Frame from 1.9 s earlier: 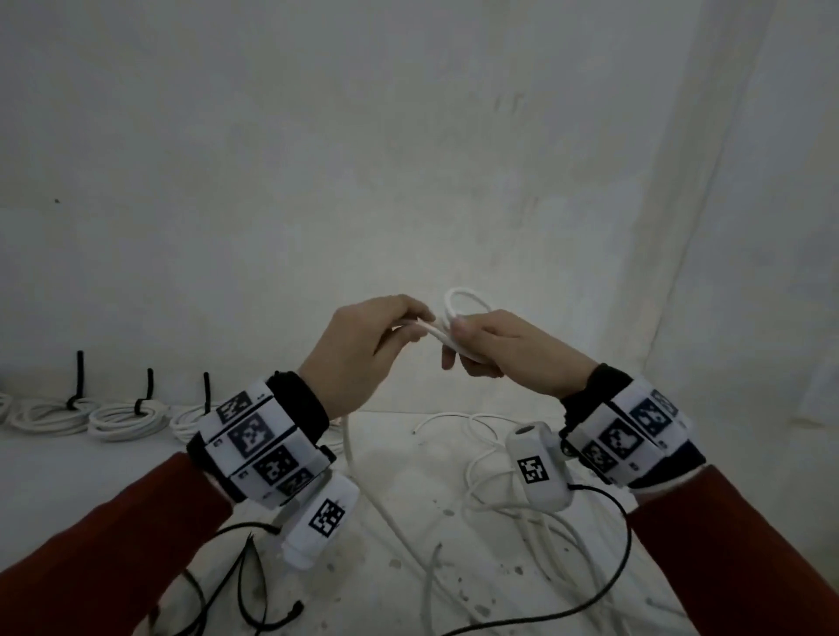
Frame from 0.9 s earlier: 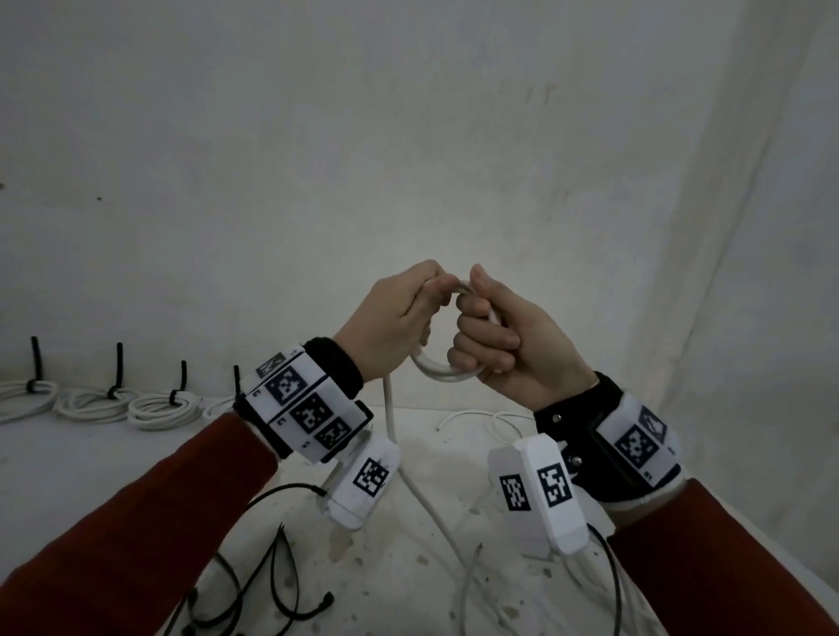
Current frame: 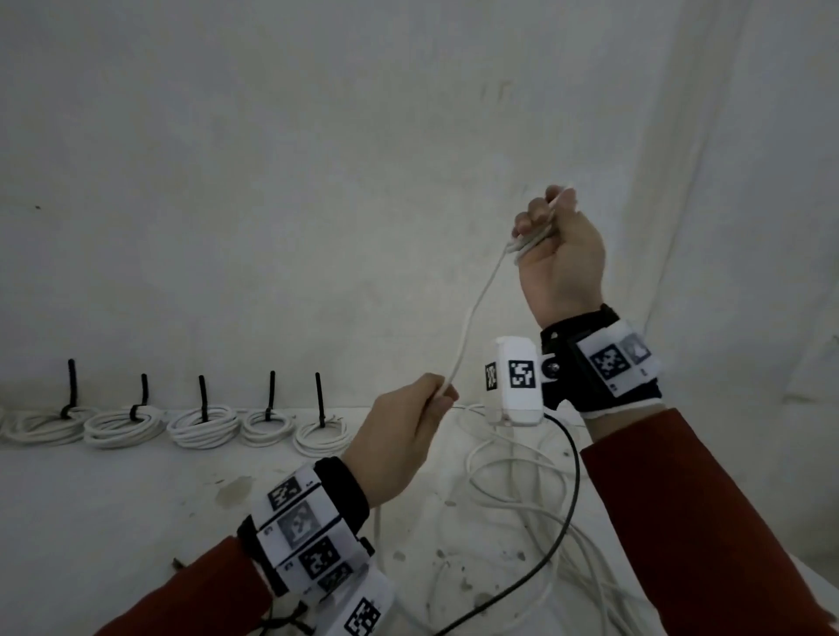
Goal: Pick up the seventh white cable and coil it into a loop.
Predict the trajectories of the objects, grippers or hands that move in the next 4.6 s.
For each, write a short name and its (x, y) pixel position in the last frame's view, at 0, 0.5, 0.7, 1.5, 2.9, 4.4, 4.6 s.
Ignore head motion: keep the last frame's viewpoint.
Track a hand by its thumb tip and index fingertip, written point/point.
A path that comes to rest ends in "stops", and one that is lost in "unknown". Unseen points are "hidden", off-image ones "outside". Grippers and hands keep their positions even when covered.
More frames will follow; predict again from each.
long white cable: (531, 239) (453, 309) (439, 342) (445, 202) (441, 297) (446, 283) (464, 303)
left hand: (446, 392)/(453, 402) (404, 356)/(414, 369) (392, 328)/(403, 341) (364, 297)/(383, 315) (369, 294)/(371, 323) (374, 309)/(388, 325) (407, 294)/(411, 307)
right hand: (559, 196)/(545, 199) (439, 327)/(450, 342) (441, 307)/(446, 375) (501, 170)/(464, 187) (441, 245)/(470, 300) (430, 278)/(450, 327) (459, 264)/(484, 325)

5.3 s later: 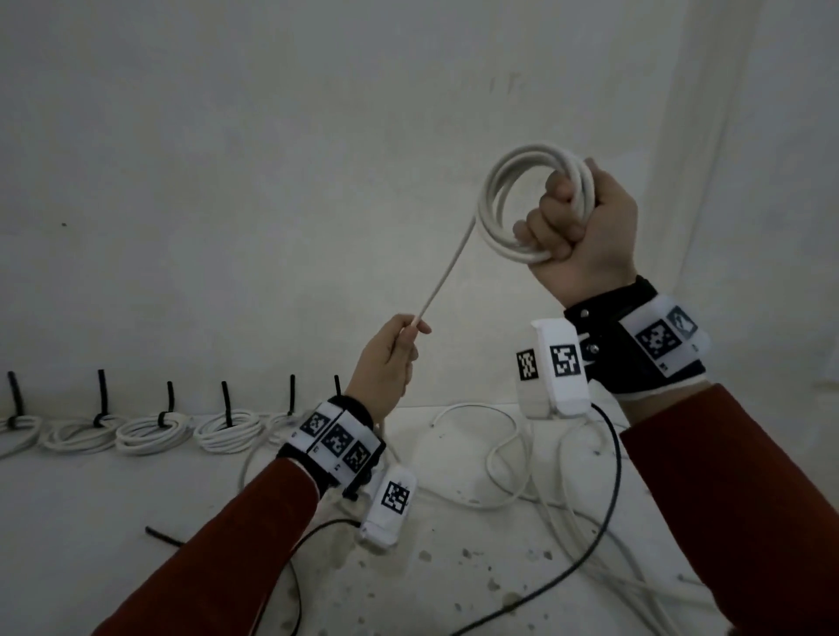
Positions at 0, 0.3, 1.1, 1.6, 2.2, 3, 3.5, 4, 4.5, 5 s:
long white cable: (531, 202) (562, 172) (462, 336) (464, 277) (411, 293) (333, 418) (316, 427) (259, 470) (196, 467) (190, 446)
black zip tie: (165, 538) (165, 538) (165, 538) (165, 538) (165, 538) (165, 538) (165, 538) (165, 538) (165, 538) (200, 501)
left hand: (410, 323)/(427, 336) (412, 367)/(415, 384) (365, 286)/(376, 295) (382, 340)/(392, 330) (349, 371)/(347, 366) (313, 384)/(300, 393) (277, 362)/(284, 374) (248, 412)/(255, 438) (178, 409)/(180, 450) (177, 391)/(172, 425)
right hand: (582, 165)/(567, 199) (607, 136)/(571, 151) (458, 300)/(470, 370) (511, 227)/(482, 274) (380, 274)/(374, 303) (350, 314)/(344, 429) (335, 333)/(333, 372) (294, 374)/(287, 379) (249, 435)/(242, 455) (251, 496)/(249, 491)

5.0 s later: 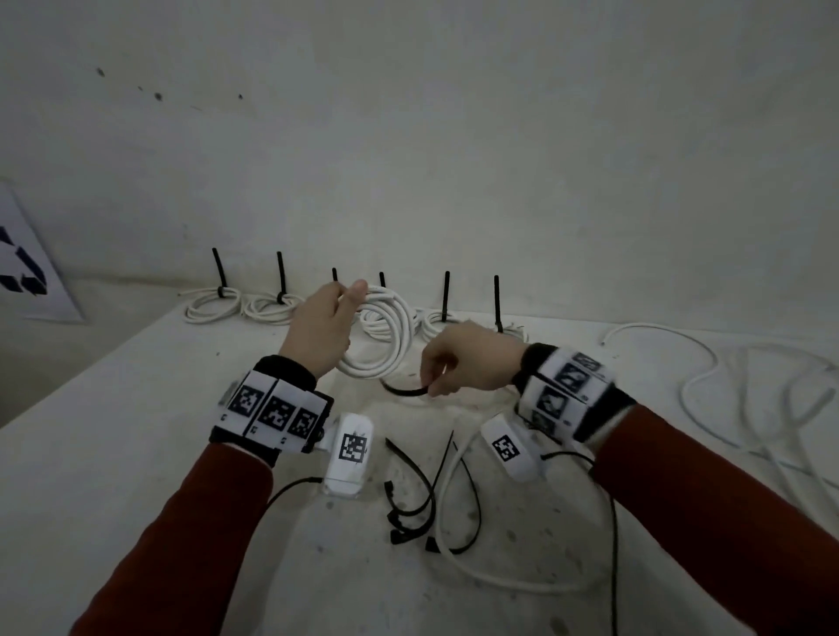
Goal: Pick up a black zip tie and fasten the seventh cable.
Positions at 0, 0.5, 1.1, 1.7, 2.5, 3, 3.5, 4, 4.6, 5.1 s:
long white cable: (375, 333) (392, 337) (442, 367) (470, 387) (462, 386) (450, 391) (442, 388) (434, 392) (441, 383) (433, 323)
black zip tie: (406, 392) (403, 390) (443, 295) (470, 306) (466, 307) (460, 312) (464, 321) (459, 323) (473, 327) (454, 317)
left hand: (362, 276)/(358, 310) (388, 284)/(371, 308) (453, 310)/(445, 326) (472, 327)/(476, 355) (469, 316)/(464, 350) (463, 326)/(449, 356) (465, 335)/(445, 354) (461, 333)/(435, 354) (477, 346)/(452, 337) (465, 341)/(429, 315)
right hand: (428, 389)/(425, 384) (436, 381)/(429, 382) (465, 318)/(461, 314) (488, 289)/(490, 280) (479, 306)/(485, 298) (468, 292)/(479, 304) (480, 299)/(460, 311) (472, 298)/(480, 316) (482, 305)/(462, 257) (463, 303)/(464, 340)

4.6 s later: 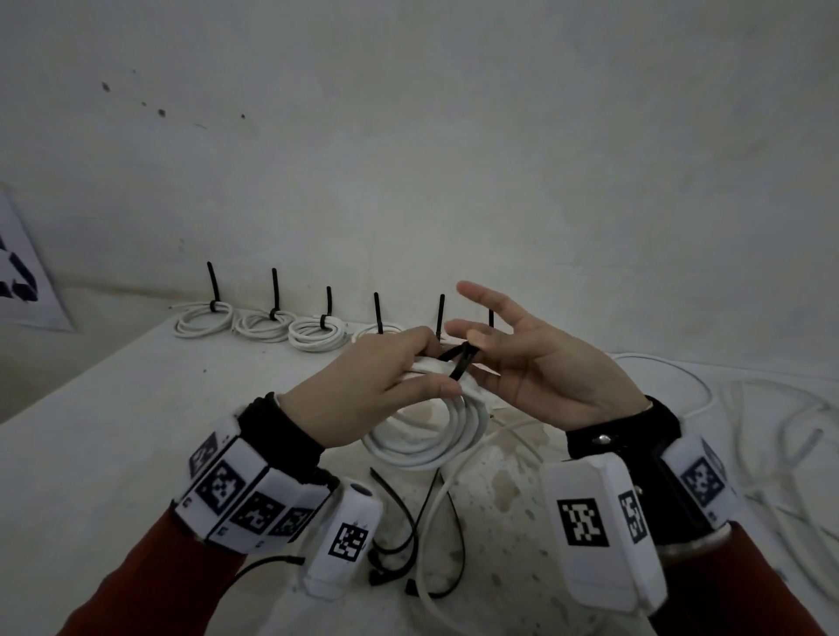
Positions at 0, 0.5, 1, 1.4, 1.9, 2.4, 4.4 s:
long white cable: (426, 417) (416, 355) (389, 369) (378, 347) (397, 340) (387, 322) (350, 362)
black zip tie: (461, 358) (437, 348) (422, 336) (413, 334) (432, 376) (425, 351) (345, 319)
left hand: (463, 381)/(440, 369) (452, 374)/(418, 343) (446, 349)/(410, 323) (436, 349)/(406, 314) (430, 360)/(420, 329) (416, 337)/(422, 316) (342, 353)/(334, 327)
right hand: (471, 338)/(453, 287) (452, 334)/(452, 372) (444, 342)/(437, 353) (445, 355)/(428, 342) (433, 349)/(415, 377) (431, 339)/(421, 365) (368, 346)/(380, 348)

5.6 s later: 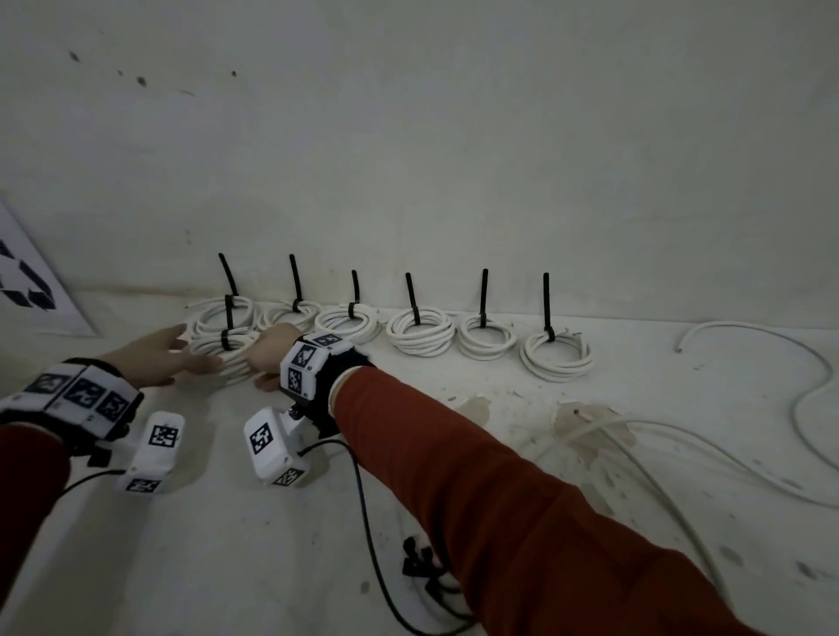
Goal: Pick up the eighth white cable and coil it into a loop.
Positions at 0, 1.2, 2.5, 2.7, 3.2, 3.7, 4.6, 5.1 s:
long white cable: (225, 353) (222, 376) stops
short white cable: (642, 472) (620, 450) (753, 144) (728, 176) (786, 101) outside outside outside
left hand: (234, 362)/(191, 331) (612, 441)/(569, 391) outside outside (687, 214)/(685, 280) outside outside outside
right hand: (248, 364)/(254, 358) (669, 500)/(678, 489) outside outside unknown

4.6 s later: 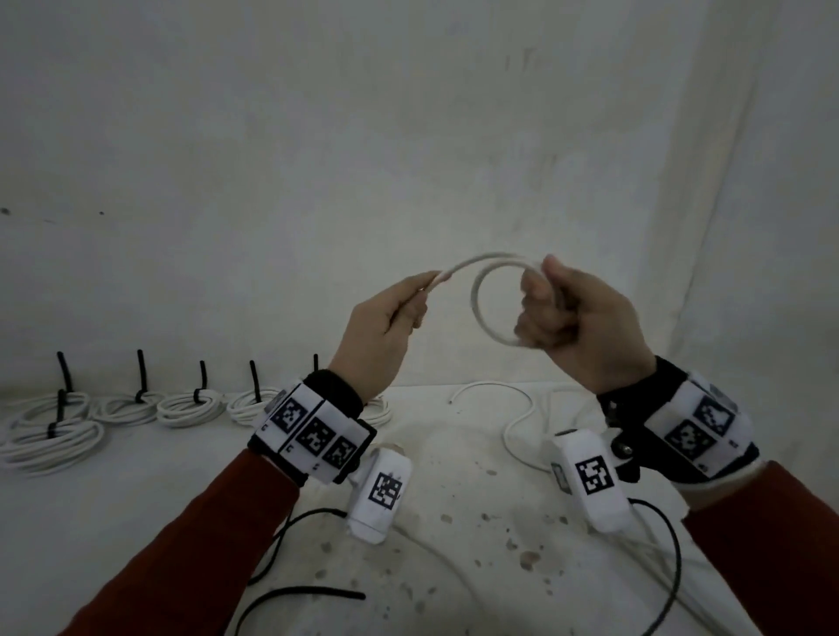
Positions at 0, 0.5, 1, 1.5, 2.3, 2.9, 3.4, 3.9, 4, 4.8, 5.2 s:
short white cable: (505, 295) (511, 253) (447, 341) (440, 324) (436, 343) (469, 279) (544, 230) (447, 292) (432, 317) (349, 330) (328, 356)
left hand: (418, 291)/(443, 277) (438, 347)/(450, 338) (429, 337)/(424, 307) (421, 287)/(428, 324) (424, 266)/(418, 321) (439, 305)/(440, 315) (431, 379)/(440, 385) (364, 390)/(389, 411) (350, 373)/(373, 383) (320, 304)/(325, 334) (307, 310)/(313, 345)
right hand: (544, 258)/(542, 296) (516, 204)/(502, 210) (442, 308)/(478, 369) (452, 269)/(451, 323) (452, 293)/(456, 327) (507, 243)/(501, 261) (591, 198)/(571, 191) (421, 317)/(433, 317) (414, 338)/(431, 344) (386, 286)/(369, 326) (356, 296)/(343, 345)

